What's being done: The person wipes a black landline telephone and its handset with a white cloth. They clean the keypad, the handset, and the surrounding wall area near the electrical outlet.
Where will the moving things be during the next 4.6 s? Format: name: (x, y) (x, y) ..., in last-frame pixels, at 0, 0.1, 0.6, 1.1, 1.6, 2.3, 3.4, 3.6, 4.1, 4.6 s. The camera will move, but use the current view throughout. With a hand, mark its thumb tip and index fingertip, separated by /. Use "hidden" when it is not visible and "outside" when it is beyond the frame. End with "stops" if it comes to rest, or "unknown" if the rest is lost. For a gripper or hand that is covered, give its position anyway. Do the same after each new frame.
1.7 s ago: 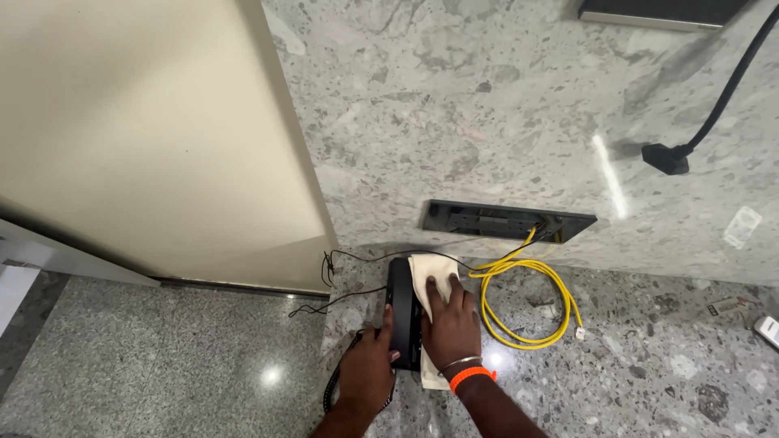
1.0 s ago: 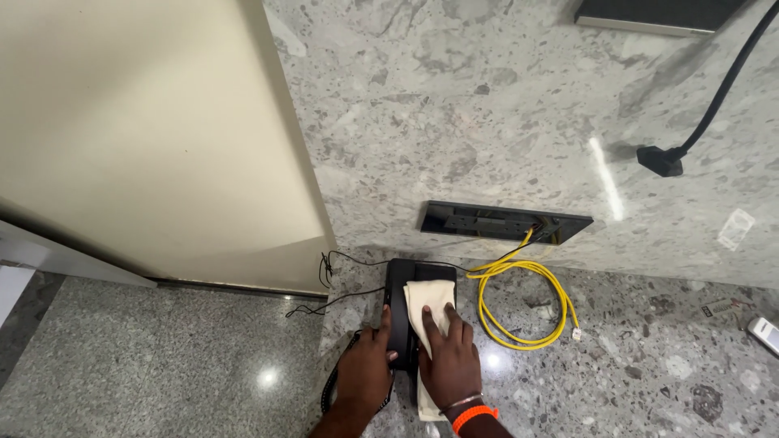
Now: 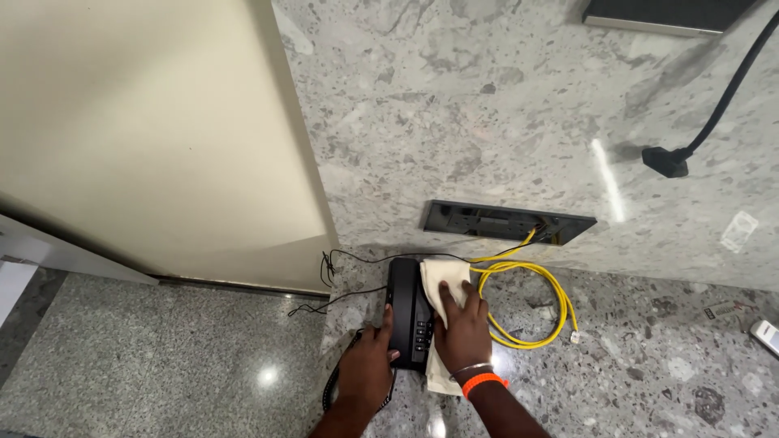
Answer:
white cloth: (446, 286) (441, 288) (433, 325) (435, 343) (440, 304) (440, 322) (429, 322) (433, 300) (432, 269) (437, 277)
right hand: (438, 318)/(443, 282) (434, 322)/(438, 284) (431, 374)/(428, 323) (445, 400)/(435, 349) (437, 342)/(439, 302) (442, 368)/(441, 320) (428, 368)/(426, 321) (433, 342)/(434, 301) (428, 297)/(429, 265) (431, 311)/(433, 274)

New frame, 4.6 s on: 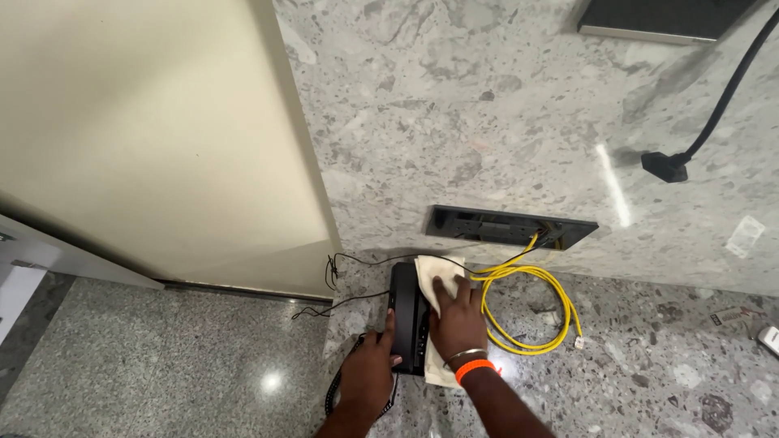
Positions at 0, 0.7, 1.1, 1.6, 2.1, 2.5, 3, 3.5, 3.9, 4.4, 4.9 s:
white cloth: (439, 281) (437, 322) (434, 340) (422, 365) (414, 379) (442, 330) (433, 324) (436, 306) (433, 304) (433, 293) (427, 282)
right hand: (434, 315)/(436, 278) (430, 365)/(431, 319) (434, 393)/(430, 338) (422, 418)/(419, 373) (415, 431)/(408, 387) (442, 372)/(441, 331) (424, 365)/(431, 325) (432, 342)/(436, 303) (427, 341)/(432, 303) (428, 327)/(433, 291) (424, 314)/(426, 279)

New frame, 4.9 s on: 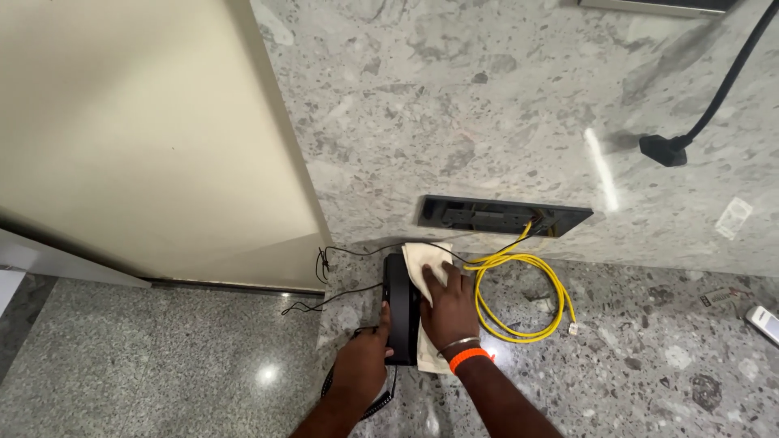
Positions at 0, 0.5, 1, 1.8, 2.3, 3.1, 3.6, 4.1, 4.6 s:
white cloth: (426, 269) (433, 268) (427, 286) (429, 280) (430, 281) (432, 321) (430, 295) (440, 287) (405, 306)
left hand: (386, 354)/(383, 301) (389, 354)/(383, 302) (384, 346)/(398, 290) (391, 348)/(390, 271) (390, 354)/(405, 293) (389, 352)/(404, 290) (392, 351)/(405, 290) (387, 347)/(399, 287) (407, 347)/(386, 305)
right hand: (423, 302)/(425, 267) (433, 300)/(434, 263) (427, 327)/(428, 286) (429, 314)/(430, 277) (427, 319)/(428, 282) (436, 365)/(433, 324) (425, 336)/(428, 295) (438, 323)/(439, 285) (417, 353)/(407, 311)

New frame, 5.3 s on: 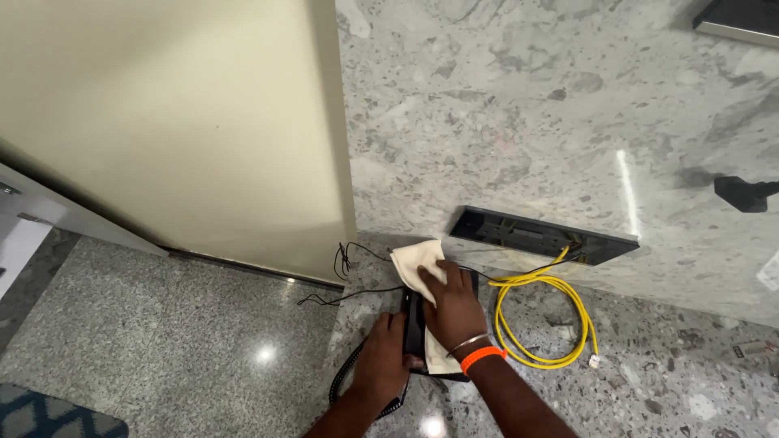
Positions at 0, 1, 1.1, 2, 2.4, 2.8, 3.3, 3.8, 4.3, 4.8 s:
white cloth: (419, 266) (412, 295) (413, 303) (407, 340) (409, 320) (413, 286) (416, 265) (414, 279) (408, 332) (407, 330)
left hand: (417, 364)/(402, 318) (413, 370)/(402, 330) (412, 370)/(396, 339) (399, 370)/(393, 337) (408, 370)/(397, 341) (406, 371)/(396, 343) (408, 373)/(394, 342) (407, 371)/(395, 345) (406, 367)/(395, 338) (407, 369)/(397, 336)
right hand: (428, 304)/(420, 268) (426, 338)/(413, 301) (424, 346)/(414, 307) (421, 387)/(409, 345) (421, 365)/(411, 325) (424, 325)/(414, 288) (427, 295)/(419, 264) (423, 315)/(414, 279) (411, 373)/(409, 336) (417, 374)/(410, 334)

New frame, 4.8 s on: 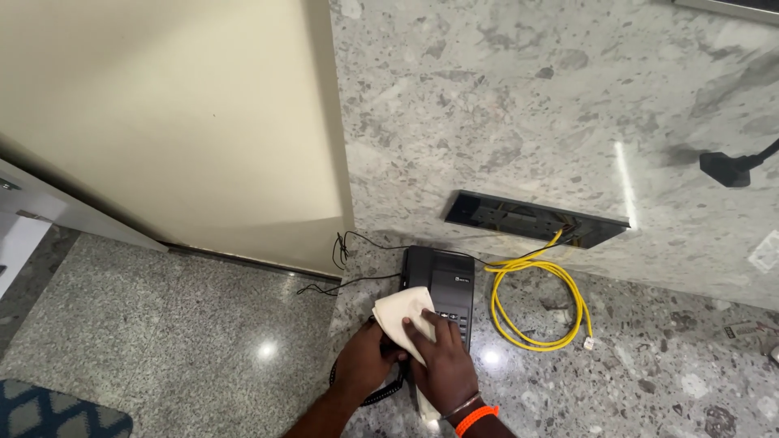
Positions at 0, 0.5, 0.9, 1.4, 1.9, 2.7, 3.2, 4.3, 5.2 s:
white cloth: (404, 316) (409, 280) (414, 253) (411, 269) (407, 304) (411, 341) (434, 341) (461, 314) (460, 266)
right hand: (414, 358)/(406, 320) (420, 318)/(410, 283) (423, 283)/(416, 252) (421, 306)/(411, 270) (416, 348)/(407, 306) (424, 388)/(413, 347) (447, 389)/(435, 345) (466, 352)/(461, 314) (464, 293)/(459, 263)

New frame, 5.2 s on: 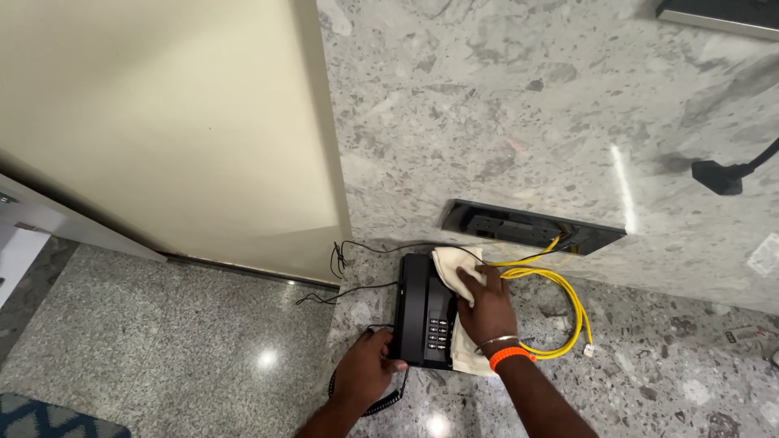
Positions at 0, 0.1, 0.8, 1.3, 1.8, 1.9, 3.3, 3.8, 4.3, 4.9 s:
white cloth: (459, 273) (459, 273) (457, 309) (454, 310) (451, 279) (452, 276) (472, 350) (471, 365) (466, 371) (446, 371)
left hand: (407, 365)/(391, 343) (408, 364)/(390, 343) (404, 367)/(389, 343) (406, 368)/(391, 345) (406, 367)/(390, 345) (405, 368)/(390, 344) (419, 360)/(390, 311) (420, 360)/(390, 310) (420, 361)/(390, 309) (406, 355)/(396, 312)
right hand: (463, 300)/(458, 269) (462, 300)/(458, 270) (459, 346)/(455, 308) (458, 346)/(453, 308) (453, 310)/(449, 277) (454, 307)/(451, 274) (472, 335)/(476, 316) (469, 382)/(470, 362) (468, 404)/(468, 372) (450, 416)/(445, 373)

